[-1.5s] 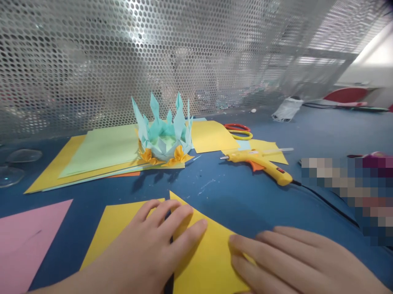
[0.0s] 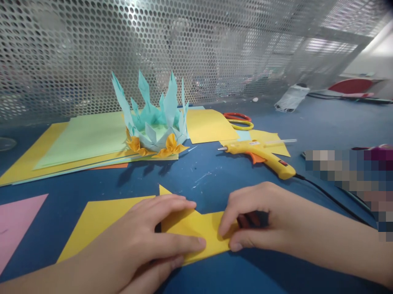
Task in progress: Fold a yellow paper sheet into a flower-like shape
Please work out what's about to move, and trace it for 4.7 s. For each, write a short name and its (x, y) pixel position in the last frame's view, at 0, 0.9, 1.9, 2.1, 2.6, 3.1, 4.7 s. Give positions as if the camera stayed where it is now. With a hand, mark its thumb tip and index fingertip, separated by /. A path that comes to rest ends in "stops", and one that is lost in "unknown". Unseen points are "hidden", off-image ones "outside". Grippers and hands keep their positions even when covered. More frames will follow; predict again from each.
folded yellow paper sheet: (198, 229) (196, 229) (192, 230) (192, 230) (193, 231) (191, 235) (193, 235)
left hand: (170, 255)/(208, 248) (165, 251)/(218, 259) (169, 247)/(209, 257) (165, 250)/(209, 264) (168, 250)/(212, 265) (154, 262)/(207, 265) (146, 270)/outside
right hand: (228, 240)/(222, 243) (225, 240)/(220, 264) (222, 244)/(207, 263) (219, 242)/(204, 263) (222, 236)/(200, 239) (225, 238)/(211, 269) unknown

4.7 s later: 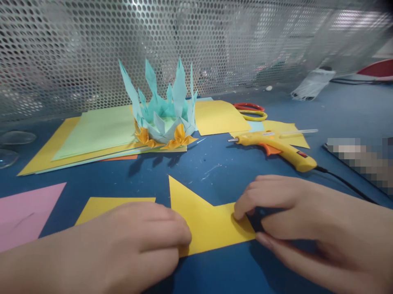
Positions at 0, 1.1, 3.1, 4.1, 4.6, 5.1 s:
folded yellow paper sheet: (204, 225) (213, 237) (198, 272) (221, 268) (218, 265) (212, 268)
left hand: (158, 256)/(179, 282) (184, 256)/(181, 222) outside/(201, 257) (206, 275)/(210, 265) (203, 269)/(201, 282) (201, 275)/(205, 276)

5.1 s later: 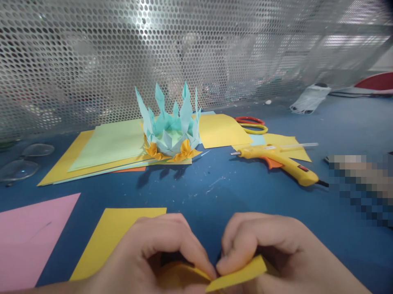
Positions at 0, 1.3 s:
folded yellow paper sheet: (221, 280) (222, 270)
left hand: (210, 288)/(215, 287) (206, 264)/(207, 271)
right hand: outside/(211, 273) (221, 265)/(223, 272)

